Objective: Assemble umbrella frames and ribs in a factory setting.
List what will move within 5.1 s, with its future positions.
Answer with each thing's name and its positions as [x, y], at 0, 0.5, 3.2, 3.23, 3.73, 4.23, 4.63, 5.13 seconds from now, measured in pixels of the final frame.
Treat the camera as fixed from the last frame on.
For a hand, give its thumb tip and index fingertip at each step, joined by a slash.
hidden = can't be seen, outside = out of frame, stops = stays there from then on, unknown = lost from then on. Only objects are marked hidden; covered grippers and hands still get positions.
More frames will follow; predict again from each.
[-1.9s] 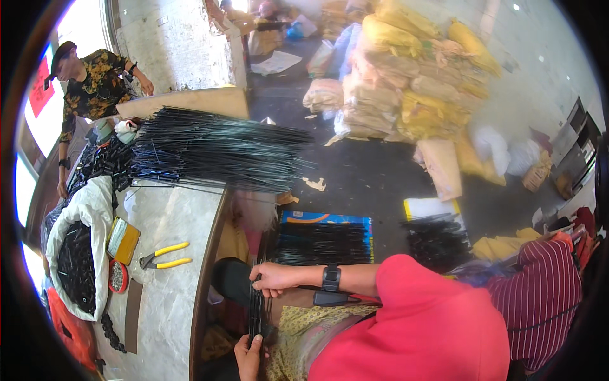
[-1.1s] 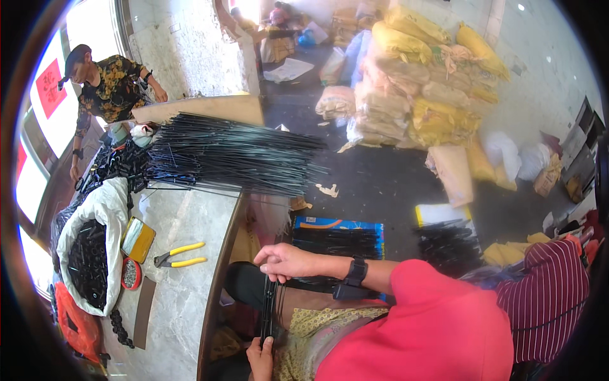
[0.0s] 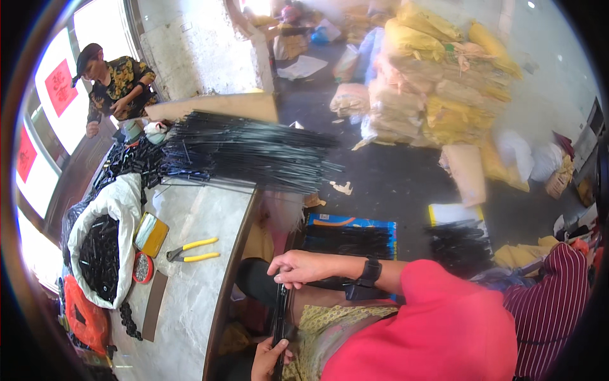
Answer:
black folding umbrella frame: [282, 312] [254, 315] [232, 244] [232, 244] [251, 262] [257, 264] [263, 263] [272, 259]
left hand: [287, 342]/[288, 343] [262, 344]/[275, 345] [255, 277]/[253, 261] [257, 277]/[256, 262] [269, 290]/[265, 277] [258, 287]/[258, 289] [243, 284]/[242, 280] [224, 302]/[245, 280]
right hand: [277, 279]/[271, 274] [269, 267]/[264, 266] [154, 156]/[163, 161] [154, 148]/[163, 158] [181, 187]/[188, 186] [183, 189]/[193, 185] [188, 207]/[200, 202] [207, 181]/[216, 181]

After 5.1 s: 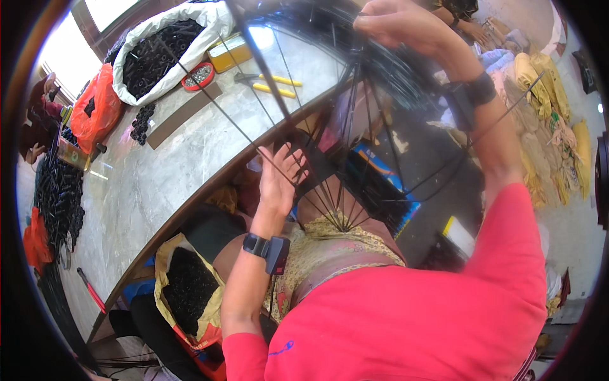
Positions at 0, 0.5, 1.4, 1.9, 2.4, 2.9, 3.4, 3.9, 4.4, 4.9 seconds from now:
black folding umbrella frame: [350, 129] [378, 117] [372, 169] [368, 190] hidden hidden hidden hidden hidden hidden
left hand: [262, 148]/[291, 146] [352, 200]/[354, 172] [343, 174]/[349, 157] [305, 161]/[311, 139] [244, 154]/[238, 130] [250, 162]/[243, 121] unknown
right hand: [362, 19]/[366, 26] outside/[414, 11] [392, 187]/[405, 182] [379, 204]/[389, 184] [360, 198]/[366, 190] [359, 213]/[358, 203] [360, 223]/[363, 216] [360, 214]/[361, 208] [371, 124]/[373, 114] [359, 65]/[364, 52]

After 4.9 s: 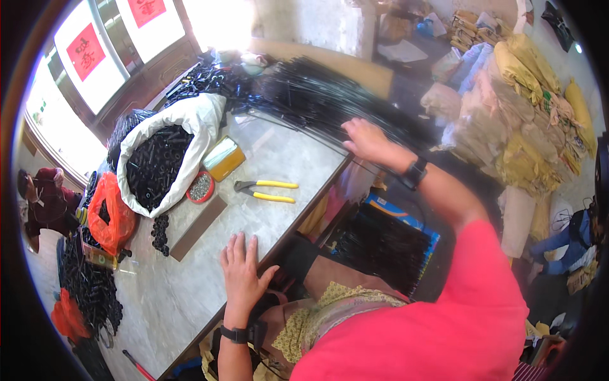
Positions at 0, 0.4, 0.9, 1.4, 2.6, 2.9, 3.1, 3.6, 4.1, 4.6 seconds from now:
bunch of black umbrella ribs: hidden hidden hidden [331, 133] [295, 170] [302, 169] [306, 168] [310, 168] [313, 168] [317, 166]
left hand: [274, 267]/[253, 239] [335, 238]/[333, 222] [347, 187]/[346, 178] [328, 166]/[329, 163] [300, 173]/[305, 176] [309, 171]/[318, 174] [312, 171]/[320, 174] [312, 170]/[323, 173] stops
right hand: [345, 143]/[347, 126] [337, 146]/[344, 129] [332, 146]/[341, 126] [336, 137]/[340, 129] [291, 142]/[299, 146] [296, 139]/[306, 143] [297, 143]/[307, 144] [302, 139]/[308, 143] [298, 147]/[311, 149] [303, 151]/[311, 151]

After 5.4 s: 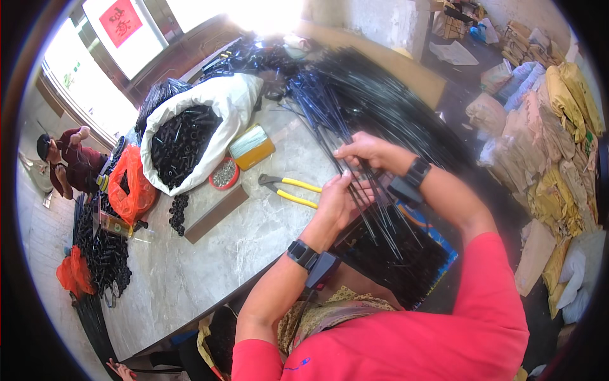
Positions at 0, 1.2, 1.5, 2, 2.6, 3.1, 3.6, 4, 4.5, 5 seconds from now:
bunch of black umbrella ribs: [354, 168] [365, 157] [366, 158] [358, 157] [302, 168] [203, 204] [165, 233] [151, 202] [175, 190] [158, 210]
left hand: [349, 173]/[358, 173] [363, 167]/[367, 176] [358, 163]/[360, 168] [336, 150]/[357, 164] [302, 159]/[312, 164] [208, 245]/[218, 253] [165, 249]/[189, 250] [176, 226]/[192, 222] [204, 235]/[218, 237] [194, 267]/[214, 272]
right hand: [334, 153]/[344, 155] [348, 144]/[354, 148] [348, 145]/[353, 150] [340, 121]/[337, 141] [325, 150]/[320, 140] [339, 122]/[336, 116] [147, 209]/[169, 221] [113, 210]/[131, 204] [152, 225]/[165, 225] [159, 245]/[167, 242]

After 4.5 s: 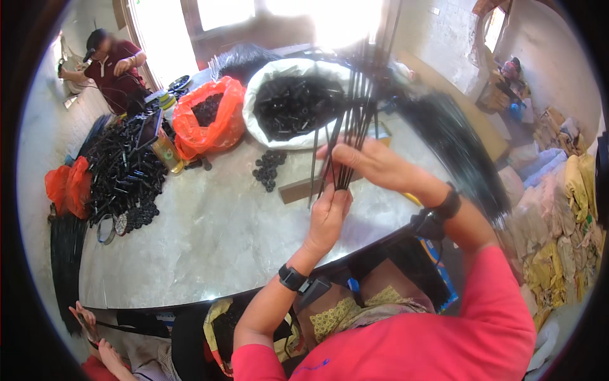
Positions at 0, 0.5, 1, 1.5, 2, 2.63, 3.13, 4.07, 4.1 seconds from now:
bunch of black umbrella ribs: [354, 133] [348, 140] [362, 117] [370, 165] [360, 194] [327, 190] [325, 188] [347, 185] [347, 185]
left hand: [344, 191]/[349, 198] [344, 215]/[356, 227] [354, 187]/[360, 193] [376, 233]/[382, 230] [363, 250]/[368, 245] [333, 247]/[341, 245] [326, 244]/[336, 245] [341, 234]/[350, 235] [341, 234]/[350, 235]
right hand: [335, 151]/[324, 161] [362, 171]/[339, 176] [376, 130]/[352, 151] [374, 170]/[344, 186] [377, 191]/[368, 194] [335, 188]/[335, 190] [330, 186]/[334, 192] [358, 174]/[351, 180] [359, 174]/[351, 181]

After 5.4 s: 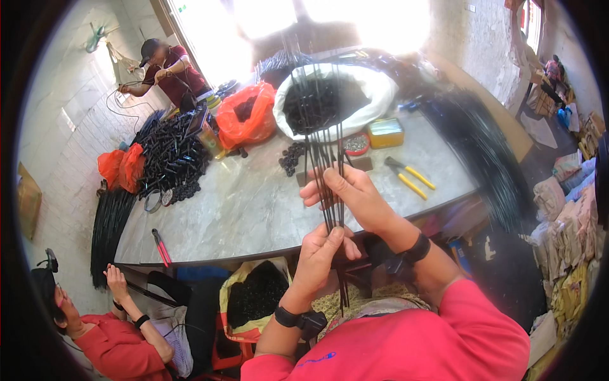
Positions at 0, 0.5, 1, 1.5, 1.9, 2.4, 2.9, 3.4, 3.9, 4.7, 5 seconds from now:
bunch of black umbrella ribs: [329, 176] [332, 173] [337, 177] [348, 187] [365, 206] [360, 213] [353, 214] [345, 224] [342, 214] stops
left hand: [339, 227]/[349, 230] [348, 227]/[354, 212] [351, 230]/[357, 220] [361, 239]/[365, 236] [359, 246]/[361, 242] [358, 255]/[359, 253] [353, 253]/[355, 251] [341, 261]/[337, 255] [347, 214]/[351, 198] [346, 203]/[347, 188] [348, 206]/[346, 182]
right hand: [327, 171]/[314, 176] [327, 173]/[310, 164] [330, 176]/[315, 169] [374, 157]/[321, 189] [345, 136]/[334, 155] [358, 160]/[354, 144] [343, 237]/[341, 228] [340, 243]/[340, 238] [338, 245]/[340, 236] stops

